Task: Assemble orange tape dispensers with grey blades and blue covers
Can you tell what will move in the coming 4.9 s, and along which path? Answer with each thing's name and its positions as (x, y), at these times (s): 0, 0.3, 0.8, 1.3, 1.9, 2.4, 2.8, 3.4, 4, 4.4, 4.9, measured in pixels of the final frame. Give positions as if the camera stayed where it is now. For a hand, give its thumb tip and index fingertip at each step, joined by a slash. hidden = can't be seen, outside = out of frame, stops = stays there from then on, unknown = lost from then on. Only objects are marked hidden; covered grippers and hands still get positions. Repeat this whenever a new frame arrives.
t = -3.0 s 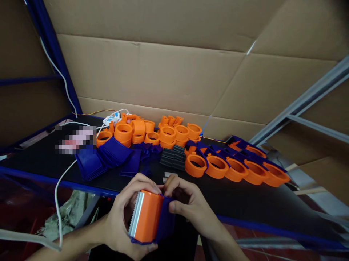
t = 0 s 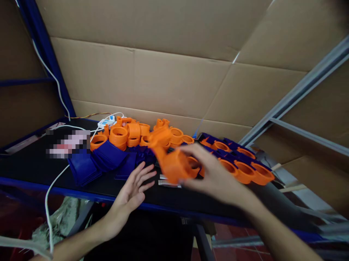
orange tape dispenser body: (172, 158) (138, 205) (139, 207) (139, 208) (142, 211) (143, 213) (144, 212) (143, 211) (139, 210) (128, 205) (126, 204)
grey serrated blade: hidden hidden (164, 178) (163, 182) (161, 172) (160, 175) (158, 177) (158, 174) (150, 171) (139, 164) (133, 162)
left hand: (142, 190)/(146, 164) (138, 180)/(144, 172) (144, 173)/(149, 174) (144, 174)/(150, 176) (152, 177)/(154, 177) (155, 181)/(155, 178) (154, 180)/(155, 179) (154, 180)/(155, 179) (148, 173)/(154, 176) (134, 167)/(150, 177) (128, 166)/(143, 171)
right hand: (179, 178)/(177, 150) (165, 206)/(157, 188) (170, 185)/(166, 185) (169, 183)/(169, 185) (161, 174)/(156, 169) (164, 176)/(159, 173) (164, 178)/(159, 176) (164, 177)/(159, 175) (164, 166)/(160, 160) (165, 180)/(161, 179) (147, 181)/(144, 181)

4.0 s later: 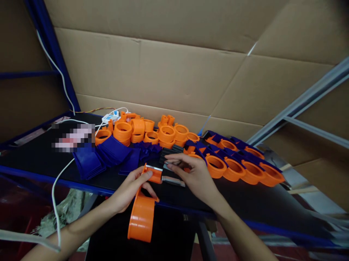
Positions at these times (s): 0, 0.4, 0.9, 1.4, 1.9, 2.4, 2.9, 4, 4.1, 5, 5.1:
orange tape dispenser body: (143, 206) (132, 200) (130, 199) (140, 203) (143, 200) (142, 204) (143, 209) (151, 207) (151, 207) (136, 205) (137, 205)
grey serrated blade: (155, 168) (143, 161) (137, 158) (143, 162) (141, 160) (144, 163) (149, 167) (150, 166) (150, 167) (134, 161) (136, 162)
small blue side cap: hidden hidden hidden (162, 161) (157, 167) (160, 169) hidden hidden hidden hidden hidden
black roller: hidden hidden hidden hidden hidden hidden hidden (154, 171) (151, 172) (138, 166) (138, 167)
left hand: (153, 170)/(158, 173) (138, 164)/(154, 174) (132, 163)/(148, 168) (142, 166)/(152, 168) (140, 165)/(148, 161) (144, 167)/(152, 167) (148, 170)/(155, 172) (152, 173)/(156, 169) (153, 174)/(157, 171) (134, 165)/(150, 174) (135, 166)/(150, 173)
right hand: (169, 164)/(165, 157) (169, 177)/(165, 177) (151, 178)/(148, 177) (168, 161)/(161, 151) (161, 173)/(154, 157) (162, 173)/(157, 161) (171, 157)/(168, 152) (164, 175)/(156, 169) (161, 175)/(152, 170) (159, 172)/(152, 164) (157, 174)/(152, 164)

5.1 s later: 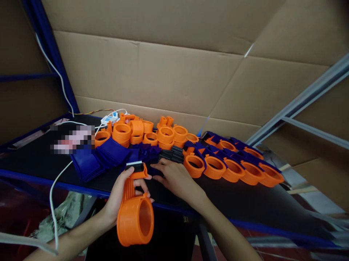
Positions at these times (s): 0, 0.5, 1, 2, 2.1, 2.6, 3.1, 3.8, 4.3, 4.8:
orange tape dispenser body: (135, 207) (135, 207) (139, 212) (146, 219) (145, 221) (138, 211) (145, 212) (144, 214) (149, 196) hidden
grey serrated blade: (134, 163) (134, 163) (142, 167) (146, 170) (147, 170) (141, 174) (136, 160) (137, 167) hidden hidden
small blue side cap: hidden (154, 169) (153, 176) (157, 179) (158, 179) (150, 174) (123, 175) (130, 182) (129, 171) hidden
black roller: (137, 168) (137, 169) (144, 172) (146, 177) (148, 176) (144, 182) hidden hidden hidden hidden
curved blue cover: (113, 153) (113, 153) (113, 153) (113, 153) (113, 153) (113, 153) (113, 153) (113, 151) (142, 136) (155, 166)
left hand: (133, 167)/(149, 175) (135, 167)/(149, 175) (143, 172)/(146, 177) (145, 185)/(153, 174) (139, 176)/(157, 175) (138, 182)/(143, 163) (126, 161)/(148, 158) (129, 176)/(144, 165) (130, 166)/(139, 156) unknown
right hand: (156, 175)/(151, 165) (157, 175)/(155, 162) (153, 185)/(152, 166) (159, 188)/(159, 189) (163, 190)/(162, 191) (155, 223)/(156, 201) (151, 202)/(147, 198) (122, 147)/(124, 141) (152, 136)/(149, 131) (172, 175)/(166, 169)

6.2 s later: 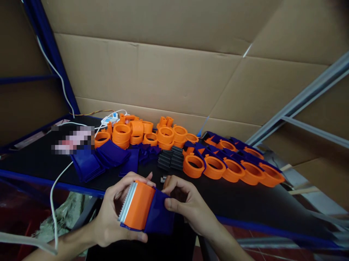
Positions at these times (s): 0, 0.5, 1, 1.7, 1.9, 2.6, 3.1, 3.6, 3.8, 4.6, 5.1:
orange tape dispenser body: (142, 207) (149, 196) (207, 129) (204, 138) stops
orange tape dispenser body: (192, 138) (192, 138) (192, 138) (192, 138) (192, 138) (192, 134) (197, 131) (138, 202) (139, 202) (141, 209) (142, 203)
grey serrated blade: (127, 202) (124, 178) hidden hidden hidden hidden hidden hidden hidden hidden hidden
curved blue cover: (160, 212) (160, 194) (207, 119) (200, 131) (199, 132) hidden hidden (204, 134) stops
grey serrated blade: hidden hidden hidden hidden hidden hidden hidden (169, 178) (167, 178) (156, 173) (149, 166)
left hand: (146, 239)/(147, 183) (142, 191)/(136, 165) (145, 182)/(155, 169) (158, 202)/(170, 206) (159, 203)/(170, 208) (160, 203)/(169, 208) (153, 192)/(161, 173) (140, 170)/(150, 166) (145, 170)/(154, 170) (154, 177)/(155, 171) (149, 171)/(152, 166)
right hand: (164, 204)/(167, 197) (161, 208)/(159, 185) (211, 125)/(212, 121) (207, 132)/(207, 130) (206, 136)/(208, 134) (196, 130)/(196, 129) (201, 134)/(199, 133) (171, 178)/(168, 178) (176, 176)/(170, 178) (165, 172)/(159, 174) (165, 163)/(165, 164)

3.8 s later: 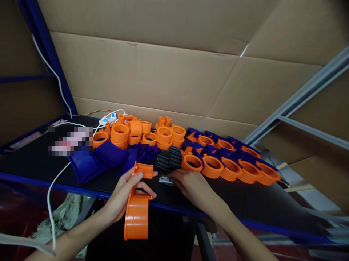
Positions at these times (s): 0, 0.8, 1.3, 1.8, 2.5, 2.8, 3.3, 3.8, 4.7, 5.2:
orange tape dispenser body: (137, 203) (140, 209) (140, 204) (142, 201) (144, 203) (140, 203) (135, 205) (135, 205) (139, 204) (140, 204)
grey serrated blade: (166, 178) (154, 173) (147, 166) (145, 164) (147, 165) (146, 164) (142, 164) stops
black roller: hidden hidden hidden (162, 167) (148, 170) (145, 170) (143, 169) (143, 170) (141, 168) (140, 169)
small blue side cap: hidden hidden hidden hidden hidden hidden hidden (153, 151) (151, 169) (150, 172)
left hand: (143, 170)/(152, 171) (152, 178)/(154, 171) (148, 171)/(151, 167) (147, 170)/(149, 165) (150, 174)/(150, 168) (147, 171)/(148, 169) (143, 168)/(143, 168) stops
right hand: (175, 176)/(169, 178) (163, 172)/(158, 174) (164, 163)/(164, 164) (167, 169)/(165, 164) (157, 175)/(152, 168) (155, 177)/(148, 170) (157, 158)/(155, 153) (153, 150)/(156, 147) (151, 165)/(148, 163) (148, 169)/(144, 163)

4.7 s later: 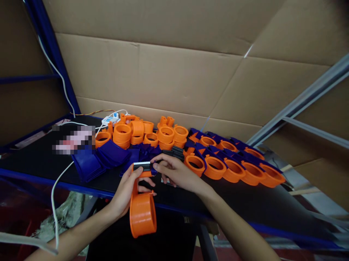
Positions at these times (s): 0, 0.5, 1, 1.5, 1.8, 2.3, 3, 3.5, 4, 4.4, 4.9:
orange tape dispenser body: (142, 203) (142, 204) (140, 207) (143, 210) (145, 215) (152, 216) (142, 198) (119, 181) (122, 179) (133, 176) (146, 184)
grey serrated blade: (142, 163) (141, 164) (141, 166) (143, 169) (143, 172) (149, 172) (139, 169) (109, 144) (113, 145) hidden hidden
black roller: (143, 168) (142, 169) (141, 171) (143, 175) (143, 177) (149, 179) (143, 173) hidden hidden hidden hidden
small blue side cap: (153, 169) (152, 172) (152, 172) (153, 177) (154, 180) (161, 180) (149, 172) (135, 166) (122, 159) (113, 155) (127, 166)
curved blue cover: (130, 159) (130, 159) (130, 159) (130, 159) (130, 159) (130, 159) (130, 159) (135, 158) (137, 158) (154, 145) (156, 159)
left hand: (144, 166)/(145, 168) (145, 169)/(144, 168) (147, 175)/(146, 173) (148, 178)/(148, 176) (149, 181)/(149, 176) (145, 186)/(154, 170) (136, 177)/(143, 163) (102, 157)/(123, 149) (103, 152)/(126, 149) (117, 154)/(127, 149) (134, 166)/(133, 159)
right hand: (154, 164)/(150, 162) (151, 169)/(146, 163) (156, 180)/(148, 164) (158, 186)/(152, 165) (161, 188)/(152, 170) (165, 187)/(158, 170) (144, 208)/(146, 202) (146, 167)/(148, 178) (145, 159)/(148, 162) (165, 151)/(163, 154) (175, 168)/(169, 163)

